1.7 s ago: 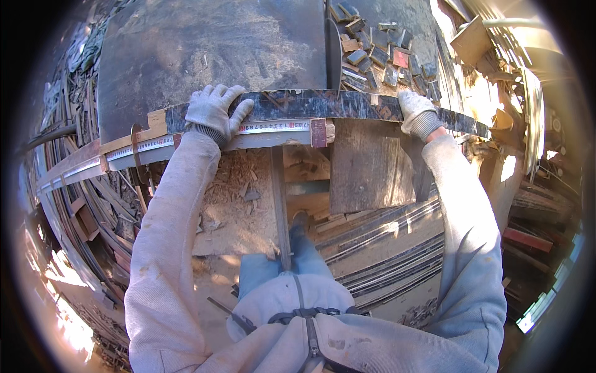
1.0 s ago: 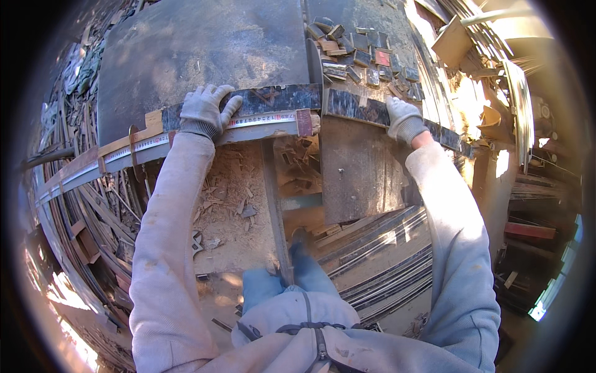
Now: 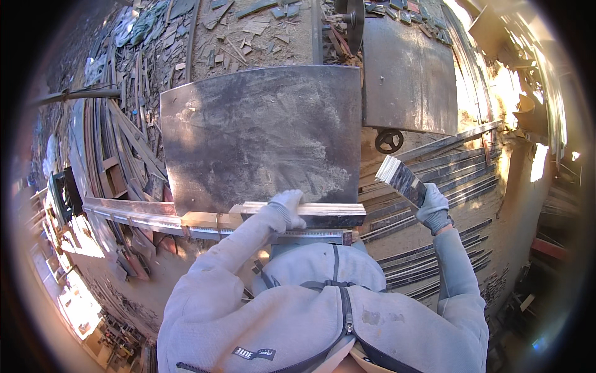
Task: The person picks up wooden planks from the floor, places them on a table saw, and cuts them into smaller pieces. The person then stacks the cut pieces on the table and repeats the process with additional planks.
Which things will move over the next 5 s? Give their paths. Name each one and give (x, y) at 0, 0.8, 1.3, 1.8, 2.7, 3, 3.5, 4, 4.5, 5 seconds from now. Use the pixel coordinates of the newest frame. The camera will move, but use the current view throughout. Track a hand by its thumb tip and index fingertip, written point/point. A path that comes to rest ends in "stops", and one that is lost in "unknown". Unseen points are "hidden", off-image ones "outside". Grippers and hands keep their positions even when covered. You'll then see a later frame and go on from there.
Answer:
sliding metal saw table with ruler fence: (263, 145) (268, 163) (268, 163) (268, 163) (268, 163) (276, 160) (276, 144) stops
stack of dark mottled plywood strips: (303, 214) (273, 123) stops
long stack of dark mottled plywood strips: (413, 188) (349, 213) (352, 209) (348, 221) (345, 225) (352, 225) (356, 225) (351, 228) (347, 227) (343, 226)
left hand: (304, 223)/(300, 201) (281, 202)/(263, 182) (264, 197)/(263, 184) (302, 218)/(303, 205) (300, 230)/(303, 213) (308, 230)/(305, 208) (317, 221)/(313, 206) (315, 218)/(307, 204) stops
right hand: (417, 202)/(425, 186) (328, 210)/(326, 195) (383, 203)/(380, 185) (390, 217)/(388, 205) (393, 220)/(391, 198) (394, 223)/(390, 205) (396, 215)/(394, 203) stops

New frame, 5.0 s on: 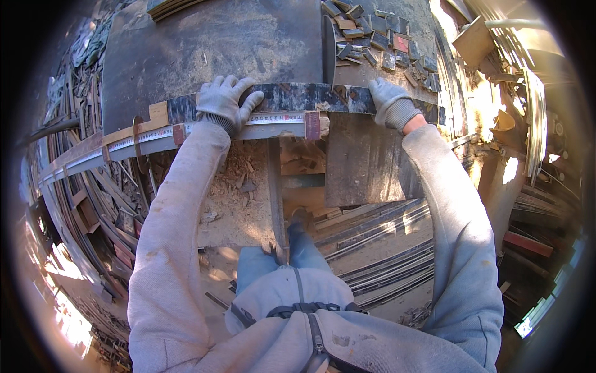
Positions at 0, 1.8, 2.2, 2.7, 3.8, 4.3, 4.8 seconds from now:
sliding metal saw table with ruler fence: (214, 45) (206, 135) (206, 135) (206, 135) (206, 135) (205, 132) (216, 86)
stack of dark mottled plywood strips: (177, 5) (177, 5) (177, 5) (206, 53) outside stops
long stack of dark mottled plywood strips: (298, 98) (191, 97) (201, 85) (211, 86) stops
bundle of short black plywood strips: hidden (385, 158) (379, 171) (344, 176) (189, 207) (176, 171) (191, 101)
short black plywood offcut: hidden hidden hidden hidden (285, 199) (294, 206) (301, 139)
left hand: (258, 97)/(248, 80) (180, 92)/(189, 98) (207, 96)/(211, 108) (218, 60)/(209, 55) (104, 162)/(112, 160) (88, 177)/(107, 174) (95, 133)/(119, 128)
right hand: (380, 107)/(374, 90) (380, 164)/(377, 148) (374, 183)/(374, 161) (333, 181)/(335, 157) (300, 209)/(303, 190) (249, 220)/(259, 197) (240, 156)/(261, 132)

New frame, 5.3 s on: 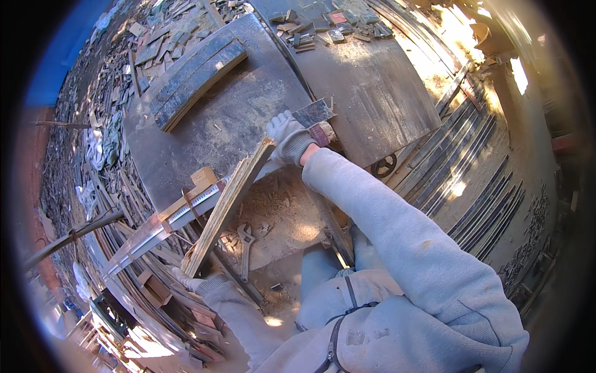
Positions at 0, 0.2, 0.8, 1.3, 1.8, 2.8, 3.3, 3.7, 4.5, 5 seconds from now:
sliding metal saw table with ruler fence: (222, 112) (214, 95) (217, 121) (269, 216) stops
bundle of short black plywood strips: (228, 205) (225, 209) (265, 247) (326, 269) (361, 253) (357, 282) (321, 291) (332, 287) (372, 251) (344, 250)
short black plywood offcut: (305, 117) (292, 98) (304, 116) (361, 162) (565, 276) hidden hidden hidden hidden hidden
small plywood scrap: hidden hidden hidden hidden hidden (342, 250) (358, 240) hidden hidden hidden
left hand: (172, 269)/(182, 252) (172, 271)/(181, 254) (184, 290)/(178, 272) (236, 275)/(238, 251) (338, 220)/(332, 198) (304, 284)/(293, 274) (281, 294)/(271, 285) (282, 291)/(275, 282) (296, 253)/(299, 250) (341, 261)/(331, 248)
right hand: (262, 150)/(274, 128) (250, 126)/(264, 109) (270, 133)/(272, 117) (388, 182)/(385, 184) (539, 276)/(539, 270) (354, 244)/(343, 241) (332, 255)/(332, 250) (350, 249)/(351, 242) (425, 262)/(433, 240) (382, 240)/(374, 223)

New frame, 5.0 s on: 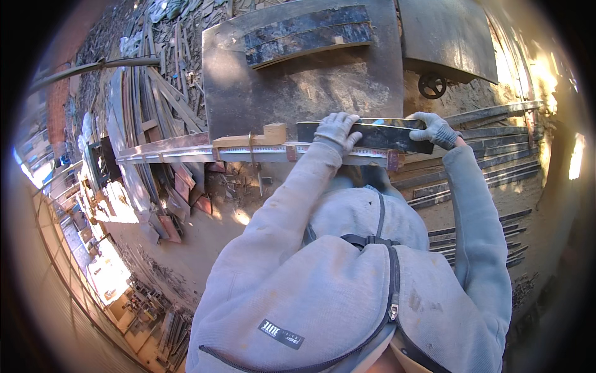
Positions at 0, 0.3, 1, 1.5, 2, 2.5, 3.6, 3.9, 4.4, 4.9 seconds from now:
sliding metal saw table with ruler fence: (305, 79) (305, 79) (310, 72) (309, 16) outside outside (322, 80) stops
bundle of short black plywood strips: (365, 136) (354, 134) (355, 135) (353, 55) outside outside (316, 54) stops
dark plywood strip with blue mark: hidden hidden hidden hidden hidden hidden (350, 146) (353, 146) (405, 149) (411, 150)
left hand: (358, 136)/(355, 117) (338, 136)/(338, 121) (356, 139)/(355, 121) (352, 59)/(349, 47) outside (338, 1)/outside (316, 70)/(315, 43) (301, 127)/(289, 109) (362, 167)/(349, 130) (364, 173)/(366, 134)
right hand: (410, 136)/(407, 120) (408, 131)/(421, 118) (408, 143)/(413, 135) (362, 79)/(359, 61) (350, 3)/outside (342, 9)/(345, 3) (405, 79)/(406, 82) (394, 151)/(401, 139) (446, 157)/(449, 145) (443, 162)/(446, 138)

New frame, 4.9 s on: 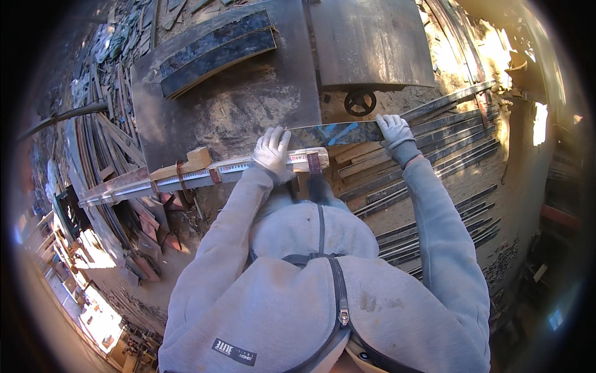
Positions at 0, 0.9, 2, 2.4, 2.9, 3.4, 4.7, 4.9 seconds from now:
sliding metal saw table with ruler fence: (228, 89) (233, 115) (228, 92) (229, 100) (345, 259) stops
dark plywood strip with blue mark: (335, 134) (333, 153) (302, 136) (300, 136) (313, 215) hidden hidden hidden
left hand: (295, 171)/(287, 130) (290, 167)/(283, 129) (294, 163)/(289, 120) (290, 152)/(288, 109) (292, 199)/(285, 184) (348, 334)/(351, 327) (328, 341)/(326, 339) (314, 350)/(312, 350)
right hand: (382, 142)/(379, 115) (379, 153)/(380, 130) (359, 157)/(365, 138) (367, 231)/(377, 220) (352, 290)/(369, 281) (377, 345)/(374, 337) (267, 341)/(261, 337) (273, 336)/(264, 333)

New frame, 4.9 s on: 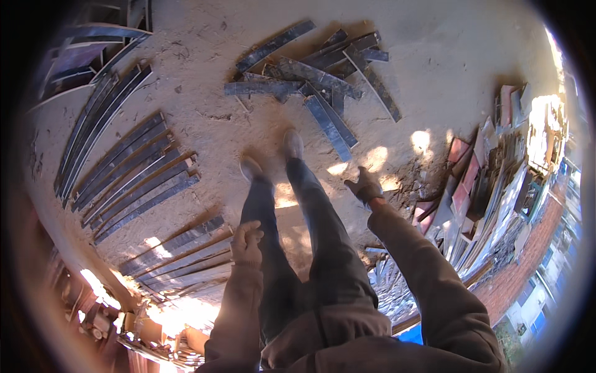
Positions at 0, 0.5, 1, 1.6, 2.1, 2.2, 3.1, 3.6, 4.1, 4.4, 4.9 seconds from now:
bunch of dark plywood planks: (331, 124) (328, 117) (341, 111) (318, 84) (319, 80) (311, 85) (249, 110) (193, 267) (240, 356) (251, 356) (235, 356)
left hand: (252, 232)/(256, 225) (298, 162)/(301, 154) (295, 144)/(283, 137) (281, 126)/(272, 124) (280, 125)/(273, 123) (279, 124)/(273, 122) (250, 126)/(235, 116) (204, 328)/(165, 264) (204, 359)/(198, 339) (228, 350)/(224, 345) (240, 355)/(232, 348)
right hand: (343, 182)/(360, 165) (316, 130)/(341, 112) (350, 97)/(353, 103) (328, 94)/(348, 82) (325, 96)/(333, 78) (318, 102)/(322, 82) (292, 132)/(290, 105) (278, 264)/(235, 221) (234, 369)/(224, 347) (244, 372)/(246, 364) (244, 365)/(248, 360)

